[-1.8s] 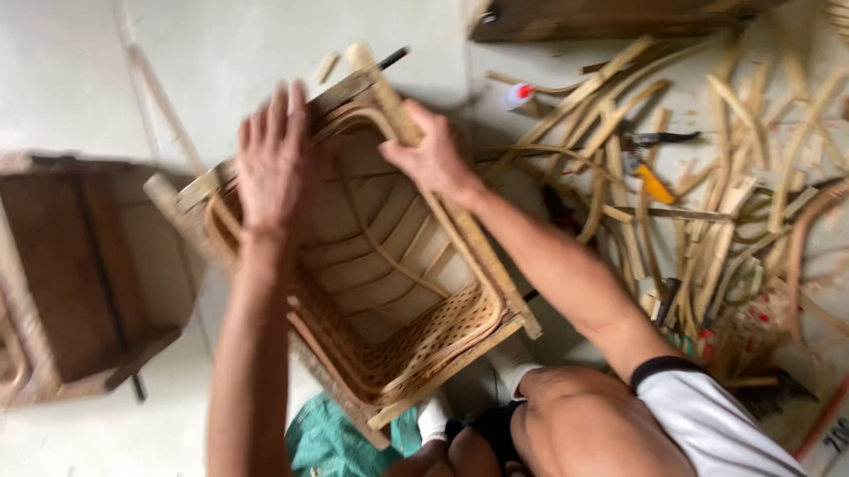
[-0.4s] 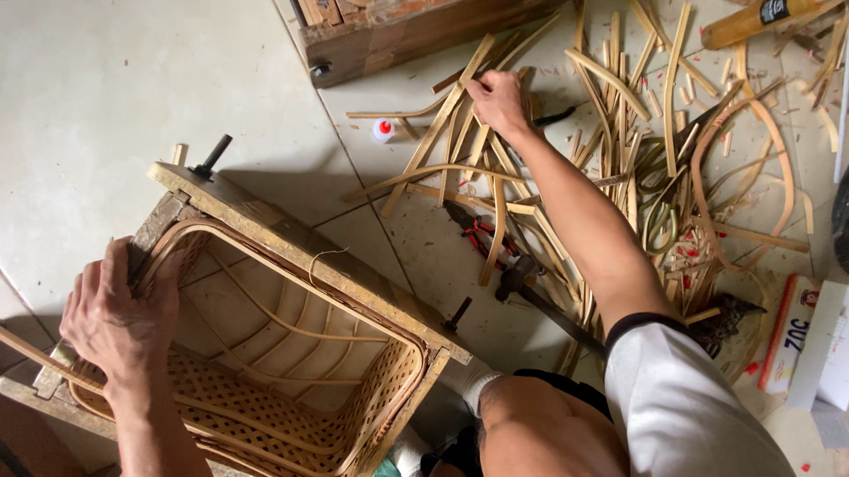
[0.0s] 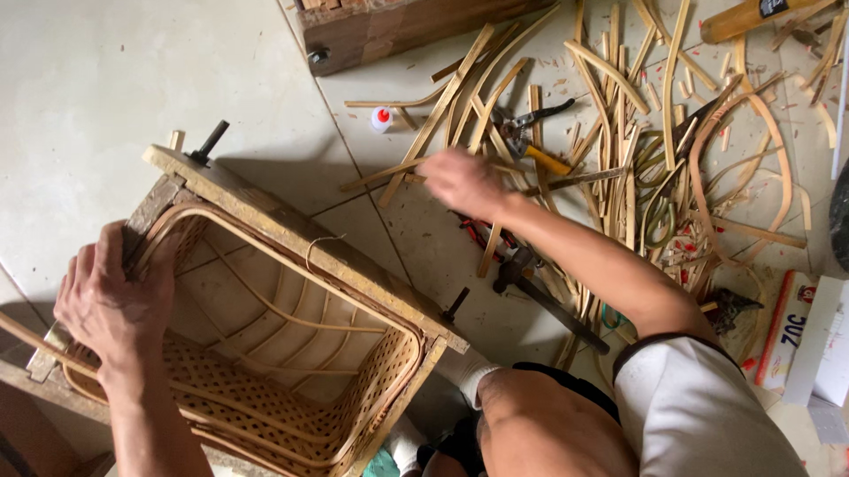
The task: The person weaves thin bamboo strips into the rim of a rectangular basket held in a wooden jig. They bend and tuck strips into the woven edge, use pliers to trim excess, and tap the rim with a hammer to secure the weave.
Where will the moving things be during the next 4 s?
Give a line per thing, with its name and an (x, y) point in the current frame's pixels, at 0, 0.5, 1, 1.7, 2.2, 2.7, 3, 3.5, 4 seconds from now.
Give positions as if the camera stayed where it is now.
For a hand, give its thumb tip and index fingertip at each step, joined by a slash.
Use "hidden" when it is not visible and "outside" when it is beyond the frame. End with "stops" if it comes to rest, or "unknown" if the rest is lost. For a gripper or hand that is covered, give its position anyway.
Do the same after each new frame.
woven basket in wooden jig: (249, 329) (254, 330) (259, 331) (261, 324) (260, 341) (273, 328) (269, 323) (252, 330) (259, 332)
long curved bamboo strip: (424, 164) (450, 191) (450, 235) hidden hidden (615, 166) (713, 250) (327, 267) (330, 259)
thin rattan rim strip: (96, 375) (73, 359) (122, 376) (179, 395) (152, 382) (122, 367) (124, 361) (115, 373) (124, 360)
left hand: (162, 254)/(134, 261) (169, 241)/(132, 245) (165, 239)/(135, 246) (167, 264)/(140, 254) (179, 252)/(144, 265) (185, 230)/(147, 228) (185, 222)/(147, 221) (181, 234)/(128, 225) (183, 221)/(141, 215)
right hand: (418, 174)/(416, 174) (451, 193)/(436, 183) (329, 109)/(331, 123) (587, 224)/(563, 204) (485, 133)/(492, 121) (626, 62)/(631, 28) (600, 133)/(593, 100) (206, 192)/(184, 157) (208, 214)/(182, 181)

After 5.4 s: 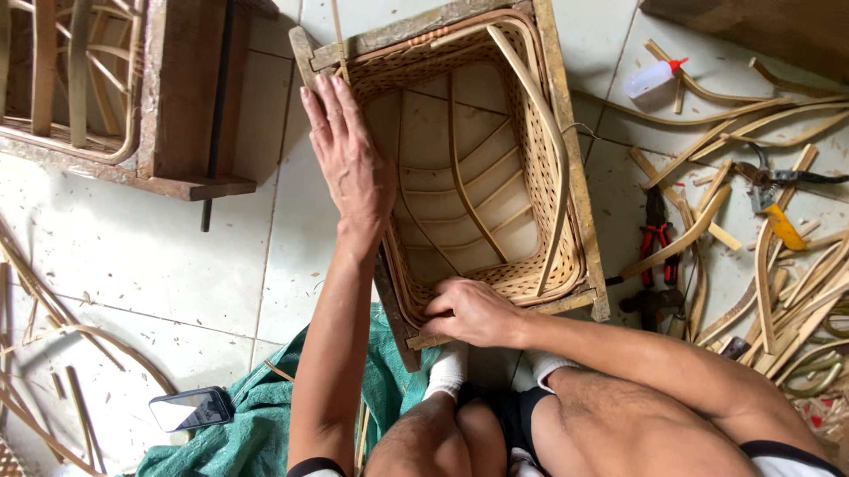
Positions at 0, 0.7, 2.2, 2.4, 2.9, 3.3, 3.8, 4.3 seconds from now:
thin rattan rim strip: (352, 113) (352, 102) (348, 101) (343, 95) (342, 94) (344, 99) (342, 103) (335, 112)
left hand: (346, 143)/(332, 77) (360, 151)/(338, 87) (350, 108)/(297, 71) (350, 104)/(296, 68) (344, 108)/(292, 68) (348, 111)/(296, 70) (339, 118)/(282, 75) (407, 69)/(420, 57)
right hand: (430, 332)/(436, 323) (445, 339)/(446, 311) (391, 233)/(425, 233) (395, 274)/(414, 281) (458, 339)/(439, 315) (445, 232)/(435, 199) (473, 16)/(486, 38) (462, 24)/(476, 43)

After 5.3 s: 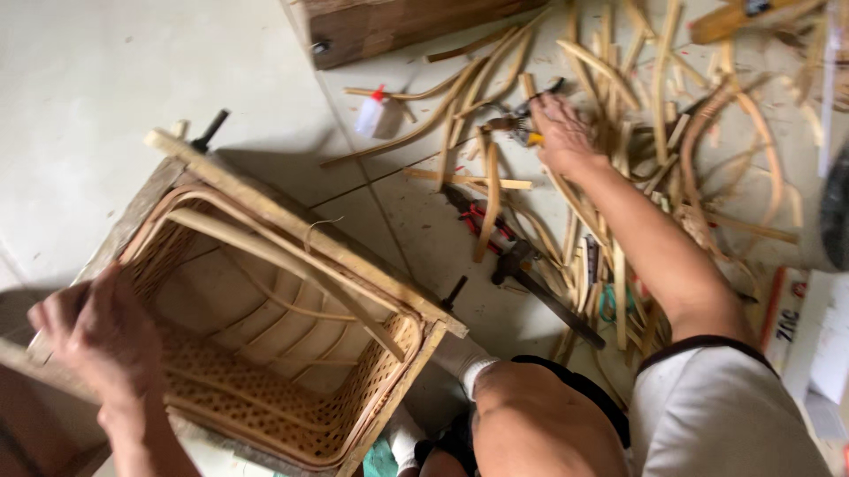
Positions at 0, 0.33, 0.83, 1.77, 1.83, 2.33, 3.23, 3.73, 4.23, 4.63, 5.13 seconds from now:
woven basket in wooden jig: (245, 318) (250, 310) (250, 301) (239, 309) (240, 310) (238, 309) (257, 298) (249, 303) (257, 296) (256, 297) (260, 304)
yellow and black pruning shears: (520, 123) (518, 121) (588, 118) (226, 268) (220, 267) (203, 261) (390, 166) (527, 153) (515, 159) stops
long curved bamboo strip: (302, 268) (302, 268) (302, 268) (302, 268) (302, 268) (302, 268) (302, 268) (302, 268) (290, 257) (284, 274) (316, 249)
left hand: (118, 289)/(128, 283) (121, 263)/(124, 257) (118, 258)/(130, 257) (131, 252)/(129, 232) (132, 254)/(131, 234) (127, 256)/(127, 238) (126, 252)/(136, 218) (138, 240)/(130, 230) (137, 225)/(126, 216) (136, 226)/(125, 214) (139, 231)/(135, 221)
right hand: (535, 147)/(529, 89) (526, 153)/(528, 100) (590, 166)/(573, 148) (243, 299)/(258, 284) (239, 296)/(248, 279) (220, 292)/(234, 274) (377, 205)/(368, 186) (509, 176)/(543, 127) (199, 227)/(166, 182) (156, 234)/(115, 200) (340, 223)/(332, 204)

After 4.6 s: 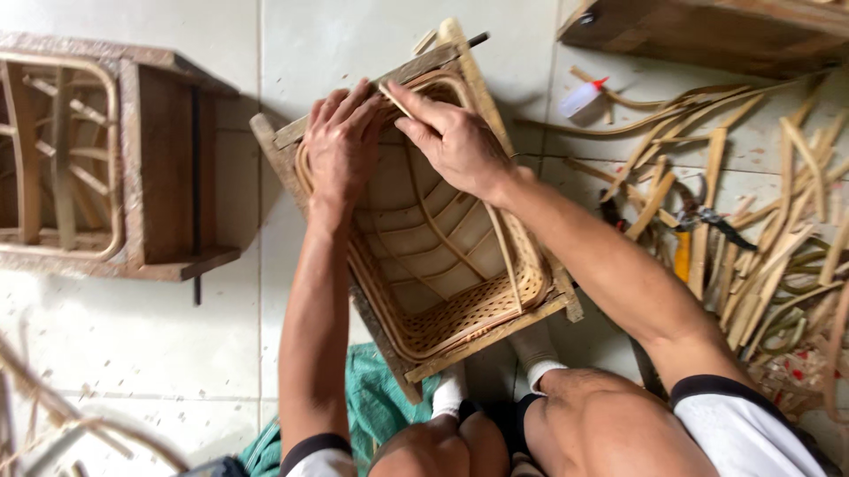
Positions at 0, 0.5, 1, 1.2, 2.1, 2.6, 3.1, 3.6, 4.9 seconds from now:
long curved bamboo strip: (488, 201) (508, 199) (493, 185) (490, 189) (490, 193) (492, 192) (496, 190) (495, 180) (503, 189)
left hand: (380, 110)/(378, 95) (375, 115)/(376, 106) (363, 129)/(385, 111) (369, 145)/(389, 128) (384, 149)/(386, 139) (394, 150)/(385, 138) (389, 144)/(384, 137) (378, 124)/(370, 121) (379, 136)/(386, 121)
right hand: (406, 120)/(396, 79) (544, 186)/(542, 168) (384, 99)/(406, 126) (394, 114)/(400, 123) (398, 126)/(400, 128) (395, 123)/(404, 125) (442, 120)/(460, 85) (447, 95)/(455, 82) (468, 365)/(447, 350)

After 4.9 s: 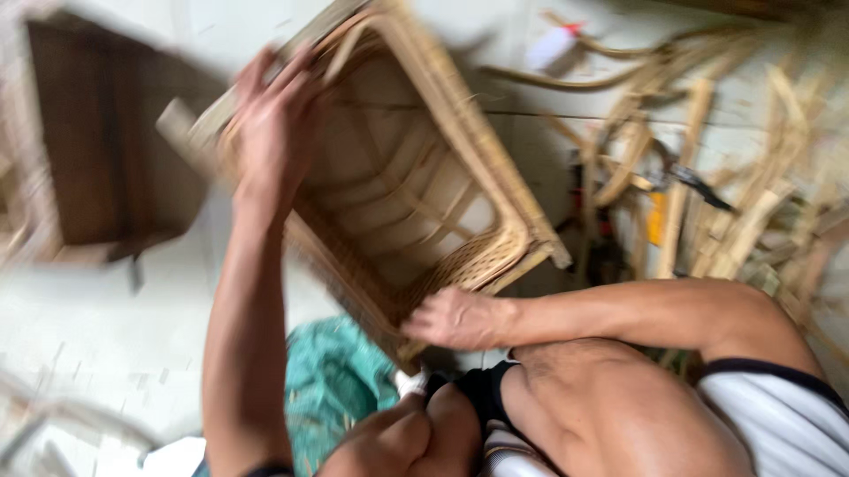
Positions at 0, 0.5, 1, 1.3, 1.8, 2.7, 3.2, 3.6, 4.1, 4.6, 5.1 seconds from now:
woven basket in wooden jig: (378, 179) (359, 185) (349, 193) (353, 191) (361, 183) (372, 186) (373, 178) (375, 177) (374, 175) (378, 175) (384, 182)
dark hammer: hidden (663, 310) (663, 310) (663, 310) (669, 307) (585, 298) (624, 244) (565, 204) (494, 256) (440, 291) (616, 218)
long curved bamboo strip: (458, 152) (432, 142) (412, 152) (410, 153) (447, 144) (465, 148) (470, 140) stops
left hand: (313, 94)/(319, 76) (299, 124)/(294, 122) (273, 133)/(277, 123) (281, 134)/(278, 125) (299, 122)/(298, 109) (313, 96)/(315, 95) (320, 91)/(322, 89) (330, 98)/(321, 97) (320, 96)/(317, 95) (327, 84)/(319, 94) (326, 88)/(319, 87)
right hand: (429, 336)/(408, 322) (462, 322)/(446, 300) (578, 243)/(586, 246) (608, 268)/(620, 271) (626, 291)/(634, 281) (583, 303)/(570, 276) (616, 259)/(623, 235) (540, 238)/(519, 199) (510, 275)/(494, 255) (454, 307)/(441, 280) (586, 218)/(586, 215)

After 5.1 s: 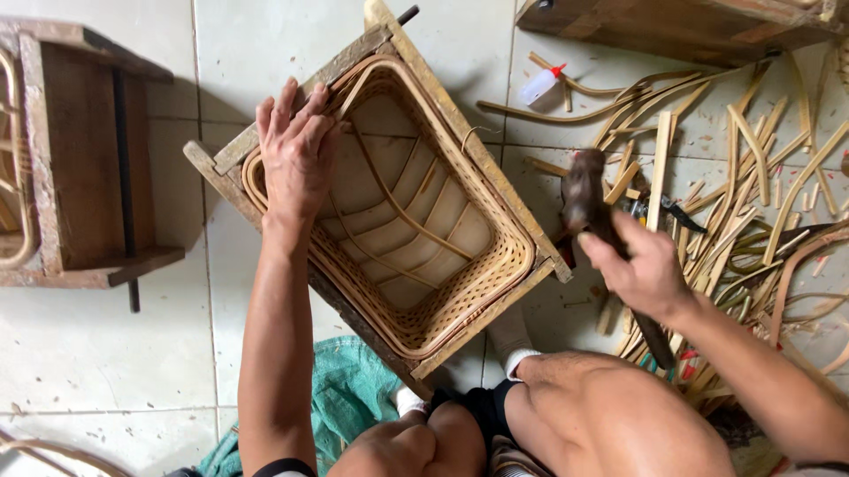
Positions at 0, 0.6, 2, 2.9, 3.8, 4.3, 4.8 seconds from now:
dark hammer: (610, 238) (614, 270) (557, 301) stops
long curved bamboo strip: (467, 166) (465, 154) (450, 161) (453, 164) (459, 172) (454, 175) (452, 180)
thin rattan rim strip: (253, 175) (260, 173) (256, 184) (256, 186) (254, 191) stops
left hand: (334, 123)/(329, 121) (344, 120)/(335, 115) (344, 148)/(333, 137) (341, 142)/(330, 134) (336, 145)/(326, 143) (325, 132)/(311, 121) (323, 136)/(308, 108)
right hand: (578, 241)/(577, 239) (602, 279)/(598, 274) (336, 118)/(355, 137) (345, 128)/(352, 145) (320, 283)/(314, 279) (345, 209)/(336, 217) (445, 161)/(410, 160)

